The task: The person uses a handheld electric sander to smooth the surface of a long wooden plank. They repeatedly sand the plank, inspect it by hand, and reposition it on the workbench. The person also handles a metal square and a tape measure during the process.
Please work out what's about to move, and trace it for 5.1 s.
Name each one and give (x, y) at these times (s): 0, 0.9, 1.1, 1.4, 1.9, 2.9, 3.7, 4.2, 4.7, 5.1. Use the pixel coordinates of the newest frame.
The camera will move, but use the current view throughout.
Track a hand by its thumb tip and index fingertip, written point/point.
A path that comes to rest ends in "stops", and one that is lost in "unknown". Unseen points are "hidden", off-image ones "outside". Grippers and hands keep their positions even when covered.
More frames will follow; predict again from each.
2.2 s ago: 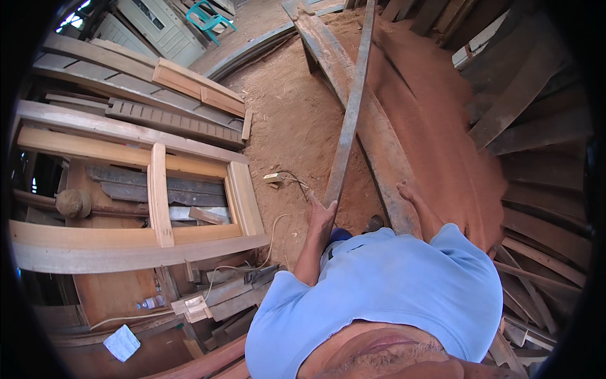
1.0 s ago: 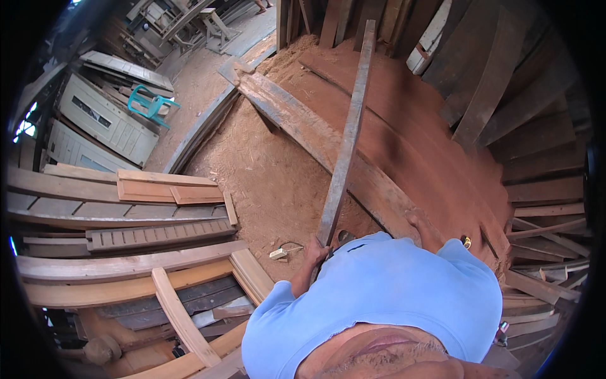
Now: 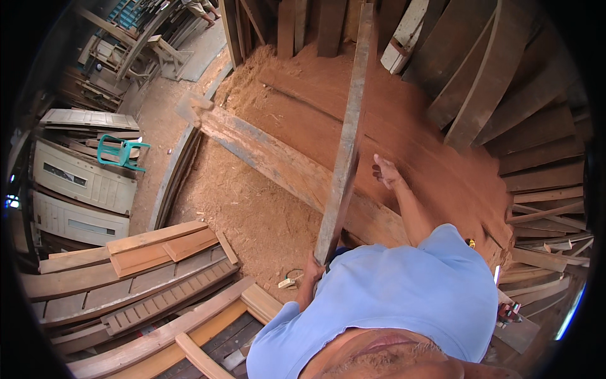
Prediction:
long reddish wooden plank: (349, 137) (369, 119) (382, 124) (424, 152) (452, 248) (375, 251) (389, 233) (394, 235) (422, 257) (420, 258)
left hand: (330, 263)/(314, 250) (307, 259)/(302, 241) (303, 253)/(298, 237) (300, 247)/(296, 230) (293, 232)/(300, 214) (303, 196)/(294, 184) (314, 198)/(326, 179) (327, 203)/(341, 182) (396, 246)/(413, 230) (394, 245)/(405, 227)
right hand: (375, 155)/(374, 161) (381, 130)/(365, 132) (391, 138)/(374, 132) (431, 176)/(416, 159) (448, 263)/(439, 239) (401, 277)/(395, 258) (403, 245)/(396, 249) (388, 261)/(379, 265) (380, 301)/(373, 303) (379, 335)/(374, 336)

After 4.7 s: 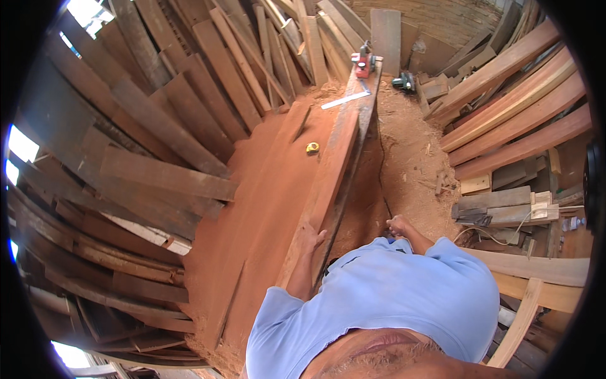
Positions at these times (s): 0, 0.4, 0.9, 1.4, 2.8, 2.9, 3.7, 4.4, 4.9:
long reddish wooden plank: (317, 210) (324, 207) (306, 205) stops
wide brown wooden board: (227, 76) (227, 76) (227, 76) (227, 76) (227, 76) (227, 76) (227, 76) (275, 47) (278, 40)
left hand: (321, 232)/(304, 220) (321, 235)/(304, 227) (347, 154)/(336, 155) (363, 143)/(351, 136) (359, 140)/(354, 140) (359, 140)/(354, 139) (363, 139)/(359, 140) (365, 143)/(359, 142) (361, 143)/(358, 144)
right hand: (387, 222)/(391, 228) (429, 201)/(431, 207) (403, 154)/(407, 161) (399, 130)/(402, 134) (345, 94)/(349, 95) (335, 90)/(340, 92) (221, 45)/(224, 46) (284, 33)/(283, 36) (287, 38)/(286, 38)

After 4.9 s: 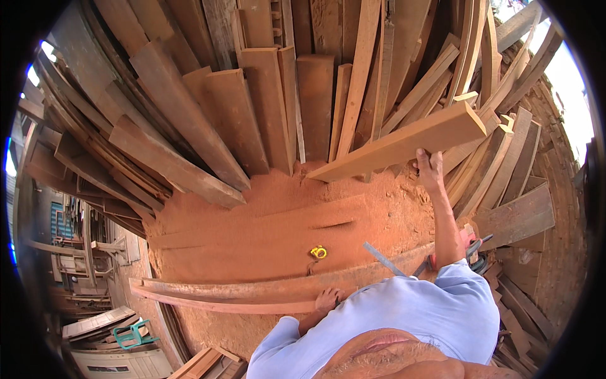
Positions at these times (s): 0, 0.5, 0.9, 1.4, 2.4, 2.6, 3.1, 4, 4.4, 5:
wide brown wooden board: (402, 144) (319, 80) (318, 96) stops
narrow pale wooden batten: (360, 76) (360, 76) (360, 76) (354, 86) (332, 82) (334, 80) (333, 90) (351, 84) stops
thin grey-brown wooden strip: (382, 90) (382, 90) (382, 90) (382, 90) (382, 90) (382, 90) (382, 90) (382, 90) (382, 100) (387, 102)
left hand: (341, 299)/(342, 293) (343, 300)/(344, 294) (343, 298)/(340, 297) (344, 301)/(343, 294) (342, 304)/(342, 297) (342, 303)/(342, 296) (342, 304)/(342, 298) (343, 303)/(344, 297) (342, 302)/(342, 294) (277, 335)/(274, 333)
right hand: (419, 148)/(422, 140) (327, 68)/(347, 52) (362, 65)/(374, 60) (355, 63)/(360, 61) (322, 85)/(338, 78) (325, 82)/(341, 75) (323, 84)/(341, 76) (358, 102)/(369, 92) (381, 93)/(395, 90) (380, 95)/(394, 97)

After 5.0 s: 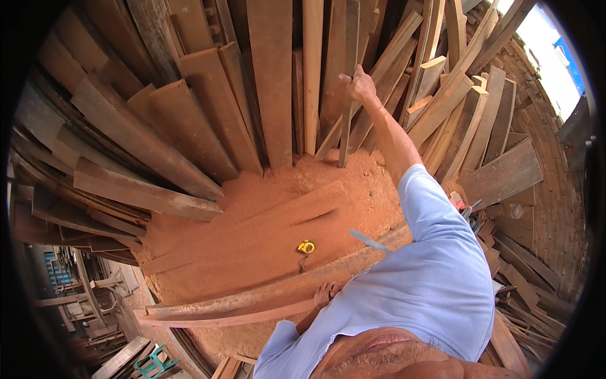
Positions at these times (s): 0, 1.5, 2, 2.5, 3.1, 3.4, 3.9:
thin grey-brown wooden strip: (349, 81) (348, 95) stops
right hand: (340, 75)/(356, 74) (220, 65)/(213, 42) (173, 52)/(175, 29) (208, 95)/(204, 79) (373, 237)/(375, 235) (368, 237)/(371, 236) (383, 244)/(386, 241)

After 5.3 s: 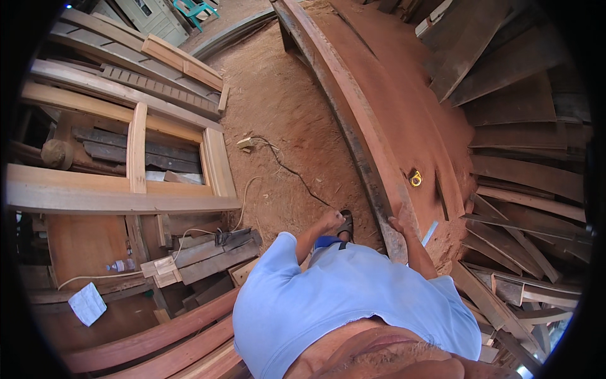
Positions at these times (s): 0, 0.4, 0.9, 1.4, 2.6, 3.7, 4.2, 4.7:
long reddish wooden plank: (358, 109) (335, 123) (353, 141) (330, 92) (316, 119) (289, 93) (374, 100) (367, 87)
left hand: (344, 220)/(338, 225) (354, 206)/(355, 203) (362, 200)/(392, 193) (385, 172)/(444, 160) (319, 175)/(369, 130) (366, 156)/(426, 108) (387, 106)/(434, 104) (330, 101)/(433, 115)
right hand: (389, 218)/(403, 201) (371, 232)/(369, 221) (399, 276)/(413, 234) (403, 285)/(475, 233) (404, 298)/(449, 262) (445, 285)/(512, 216) (441, 270)/(500, 213) (432, 266)/(503, 224)

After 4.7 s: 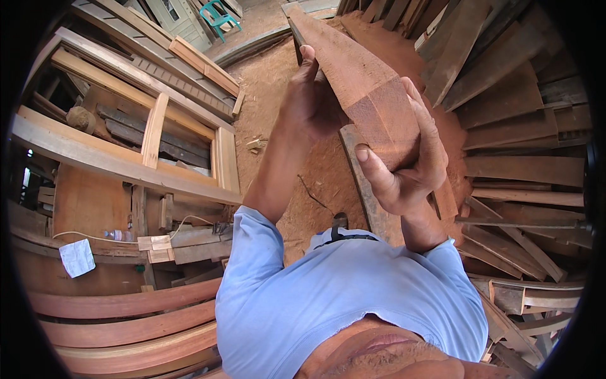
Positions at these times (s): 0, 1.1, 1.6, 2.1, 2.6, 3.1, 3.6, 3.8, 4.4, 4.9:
long reddish wooden plank: (355, 81) (342, 100) (341, 128) (331, 121) (343, 144) (342, 138) (332, 130) (315, 130) (297, 128) (300, 129)
left hand: (287, 49)/(349, 47) (301, 69)/(342, 70) (334, 170)/(361, 167) (347, 192)/(360, 193) (359, 200)/(351, 197) (370, 202)/(346, 191) (352, 209)/(334, 196) (326, 217)/(311, 203) (282, 214)/(273, 198) (289, 214)/(280, 199)
right hand: (361, 149)/(410, 93) (357, 180)/(395, 121) (364, 243)/(364, 196) (349, 236)/(370, 207) (362, 235)/(374, 224) (359, 233)/(372, 220) (343, 234)/(357, 225) (322, 236)/(328, 227) (369, 212)/(378, 194) (364, 209)/(379, 195)

